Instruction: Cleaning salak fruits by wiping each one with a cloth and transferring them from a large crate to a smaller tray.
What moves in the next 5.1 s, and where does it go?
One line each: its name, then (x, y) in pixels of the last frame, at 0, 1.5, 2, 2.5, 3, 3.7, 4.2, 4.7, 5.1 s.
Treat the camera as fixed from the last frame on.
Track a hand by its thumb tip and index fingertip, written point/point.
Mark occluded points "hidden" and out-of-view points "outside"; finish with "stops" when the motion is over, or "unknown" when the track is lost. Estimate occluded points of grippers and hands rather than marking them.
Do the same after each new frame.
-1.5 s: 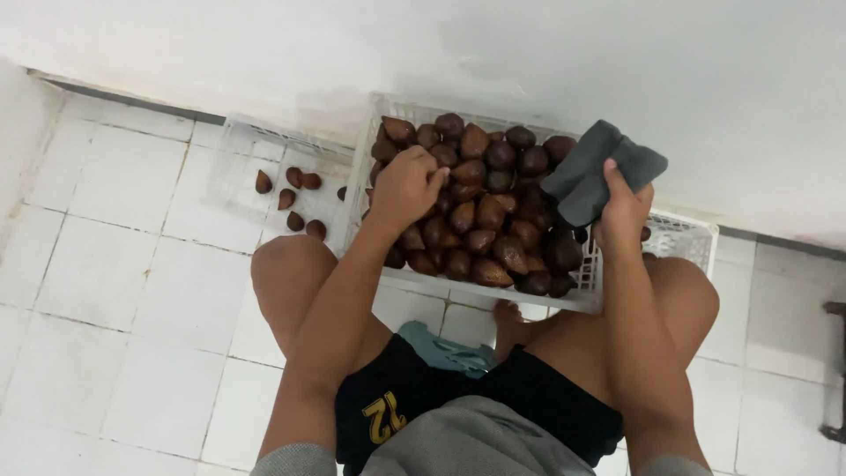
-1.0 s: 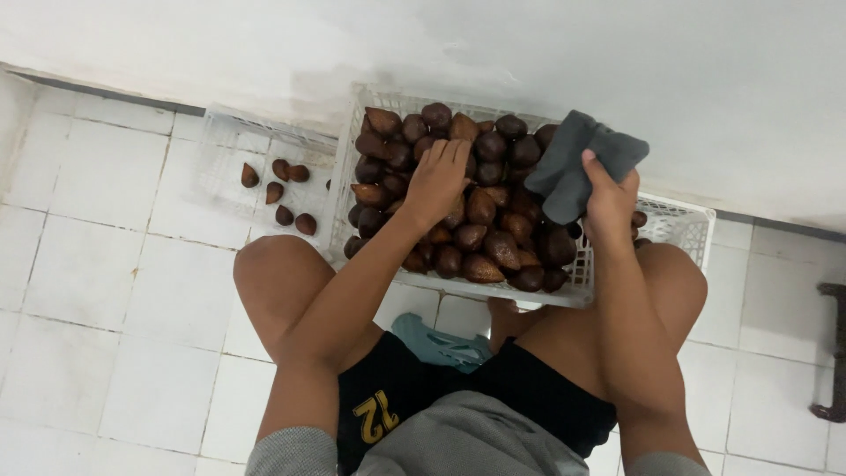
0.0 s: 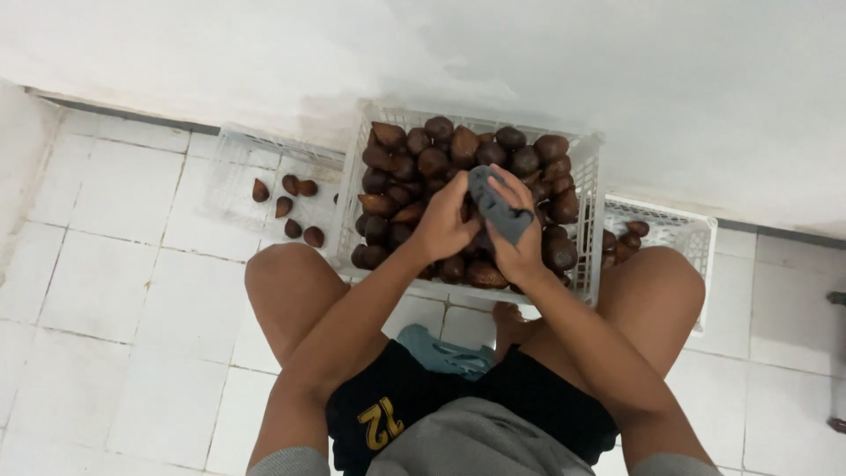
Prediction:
gray cloth: (498, 206) (507, 211) (521, 202) (521, 196) (499, 219) (501, 222) (502, 217) (503, 210) (495, 214)
brown salak fruit: hidden (481, 197) (478, 202) (471, 195) (476, 218) (485, 215) (492, 213) (477, 207) (472, 206)
left hand: (483, 209)/(492, 181) (485, 210)/(475, 188) (478, 211)/(469, 186) (468, 206)/(464, 181) (481, 226)/(480, 212) (478, 212)/(481, 216) (481, 224)/(494, 217) (482, 206)/(485, 213) (486, 220)/(479, 192)
right hand: (490, 212)/(489, 176) (503, 209)/(497, 184) (507, 214)/(520, 166) (529, 202)/(537, 158) (484, 196)/(479, 188) (492, 224)/(492, 194) (501, 183)/(501, 188) (492, 213)/(501, 178) (494, 190)/(483, 203)

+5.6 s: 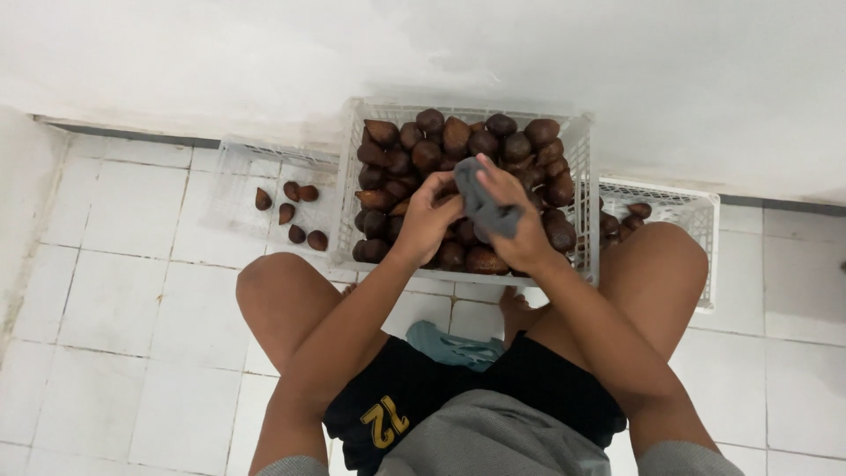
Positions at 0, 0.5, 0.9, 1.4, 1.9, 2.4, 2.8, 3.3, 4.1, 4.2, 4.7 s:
gray cloth: (484, 201) (506, 189) (495, 197) (487, 200) (484, 201) (486, 198) (499, 194) (509, 189) (492, 205) stops
left hand: (472, 192)/(466, 177) (466, 192)/(466, 180) (458, 189)/(463, 177) (464, 193)/(463, 175) (470, 198)/(465, 173) (465, 190)/(465, 168) (453, 178)/(461, 166) (454, 179)/(464, 166) (476, 200)/(460, 174) (475, 197)/(466, 170) (456, 182)/(451, 170)
right hand: (473, 212)/(477, 171) (496, 167)/(503, 157) (488, 181)/(497, 189) (476, 189)/(474, 190) (479, 200)/(466, 200) (479, 205)/(472, 186) (498, 191)/(513, 190) (526, 182)/(527, 176) (501, 201)/(496, 183) (511, 190)/(504, 179) (512, 184)/(500, 181)

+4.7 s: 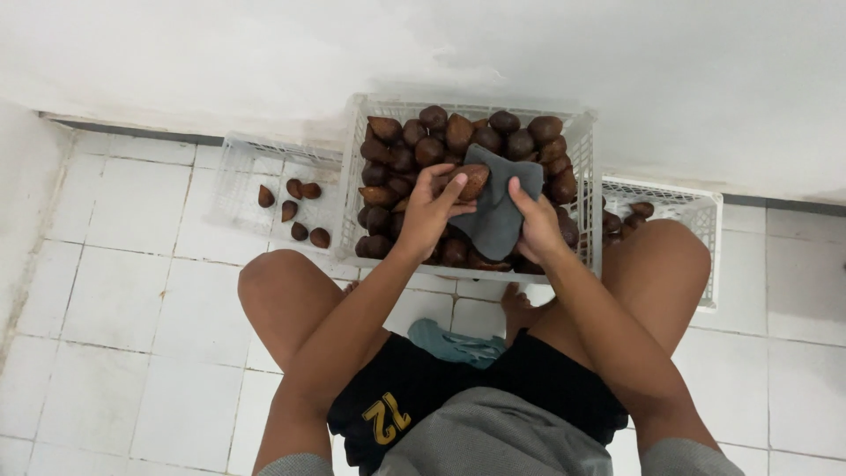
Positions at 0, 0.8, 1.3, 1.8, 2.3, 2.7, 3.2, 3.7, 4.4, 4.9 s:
gray cloth: (500, 201) (537, 180) (513, 196) (512, 195) (513, 193) (512, 199) (506, 197) (511, 191) (528, 194) (513, 217)
left hand: (460, 176)/(454, 166) (459, 189)/(461, 178) (460, 192)/(461, 158) (467, 191)/(460, 171) (464, 196)/(456, 173) (469, 197)/(475, 166) (461, 192)/(454, 170) (470, 192)/(465, 160) (468, 195)/(472, 164) (476, 206)/(484, 176)
right hand: (515, 180)/(503, 177) (574, 145)/(554, 142) (541, 166)/(529, 158) (531, 168)/(526, 169) (532, 168)/(531, 174) (523, 180)/(524, 175) (492, 197)/(504, 188) (503, 182)/(513, 181) (515, 182)/(527, 178) (495, 205)/(500, 192)

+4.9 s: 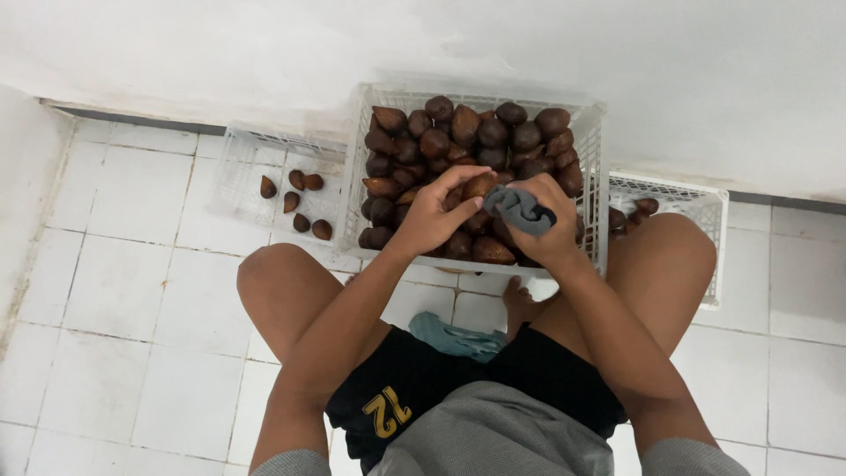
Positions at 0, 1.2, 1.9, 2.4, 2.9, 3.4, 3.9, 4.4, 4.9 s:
gray cloth: (518, 209) (548, 192) (546, 184) (531, 190) (507, 215) (495, 201) (523, 189) (511, 201) (545, 181)
brown salak fruit: (480, 188) (468, 184) (479, 180) (472, 183) (461, 170) (469, 175) (477, 181) (474, 174) (468, 175)
left hand: (481, 197)/(489, 168) (460, 173)/(476, 160) (470, 185)/(479, 151) (483, 199)/(482, 162) (452, 173)/(464, 152) (470, 179)/(478, 162) (479, 187)/(483, 163) (466, 178)/(473, 150) (461, 172)/(468, 152)
right hand: (500, 197)/(506, 184) (532, 177)/(541, 169) (545, 168)/(553, 160) (519, 178)/(542, 168) (499, 210)/(499, 192) (491, 241)/(492, 187) (531, 163)/(536, 172) (534, 168)/(531, 171) (570, 189)/(584, 172)

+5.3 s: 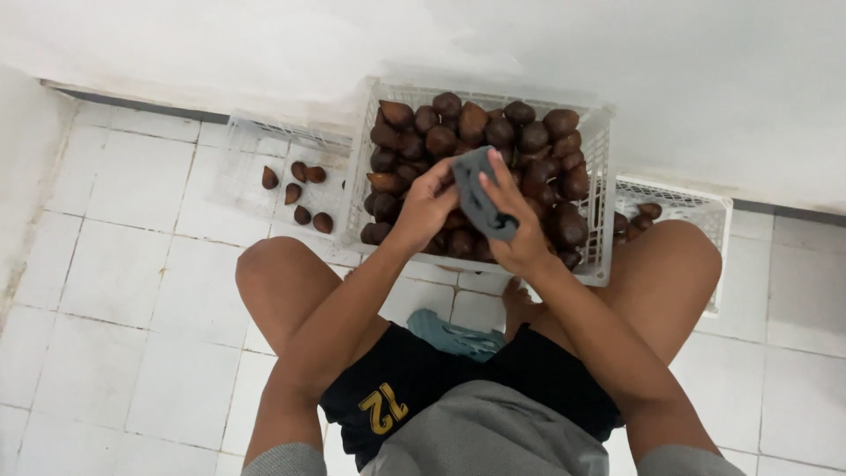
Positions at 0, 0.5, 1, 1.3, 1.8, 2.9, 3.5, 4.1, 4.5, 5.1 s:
gray cloth: (481, 193) (518, 188) (505, 190) (484, 170) (366, 123) hidden hidden (442, 115) (621, 147) (625, 157)
brown salak fruit: (475, 175) (474, 177) (496, 181) (484, 160) (384, 116) hidden hidden (310, 198) stops
left hand: (468, 179)/(475, 156) (467, 180)/(474, 153) (466, 189)/(471, 174) (424, 165)/(432, 161) (173, 136)/(215, 140) (131, 108)/(139, 100) (128, 92)/(157, 132) (274, 106)/(282, 92) (424, 153)/(422, 137) (484, 196)/(482, 179)
right hand: (480, 214)/(479, 170) (542, 175)/(536, 168) (500, 179)/(513, 163) (468, 163)/(491, 141) (352, 118)/(371, 91) (262, 141)/(275, 141) (274, 127)/(287, 125) (435, 106)/(442, 79) (620, 130)/(653, 134) (628, 150)/(646, 147)

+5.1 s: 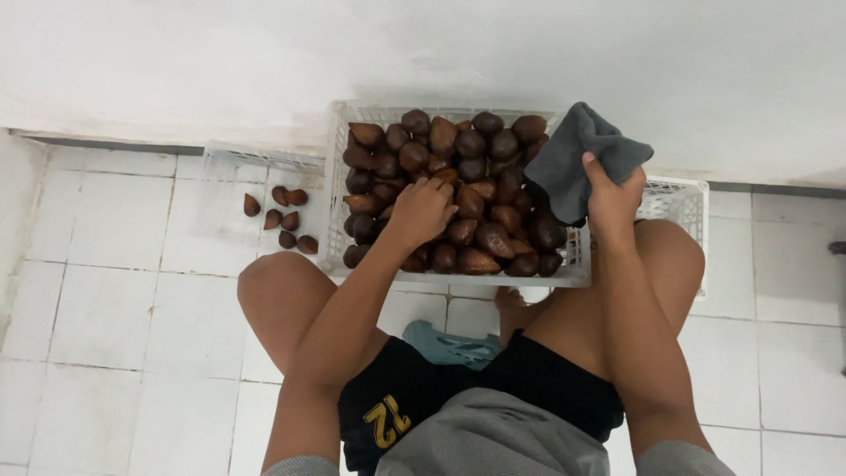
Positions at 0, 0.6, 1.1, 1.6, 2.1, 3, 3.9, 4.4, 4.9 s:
gray cloth: (582, 159) (586, 164) (582, 163) (555, 167) (499, 187) (489, 198) (490, 201) (497, 203) (497, 194)
brown salak fruit: (469, 201) (469, 201) (479, 194) (485, 179) (484, 184) (468, 191) (468, 196) (471, 191) (452, 175)
left hand: (453, 208)/(450, 191) (479, 214)/(456, 198) (476, 204)/(473, 183) (480, 194)/(480, 163) (487, 199)/(473, 175) (476, 207)/(473, 177) (473, 211)/(477, 183) (485, 203)/(470, 177) (467, 190)/(458, 169)
right hand: (583, 153)/(601, 148) (587, 160)/(603, 151) (586, 158)/(598, 149) (548, 170)/(576, 161) (494, 148)/(501, 168) (486, 170)/(477, 181) (478, 178)/(482, 182) (510, 171)/(499, 176) (481, 218)/(493, 168)

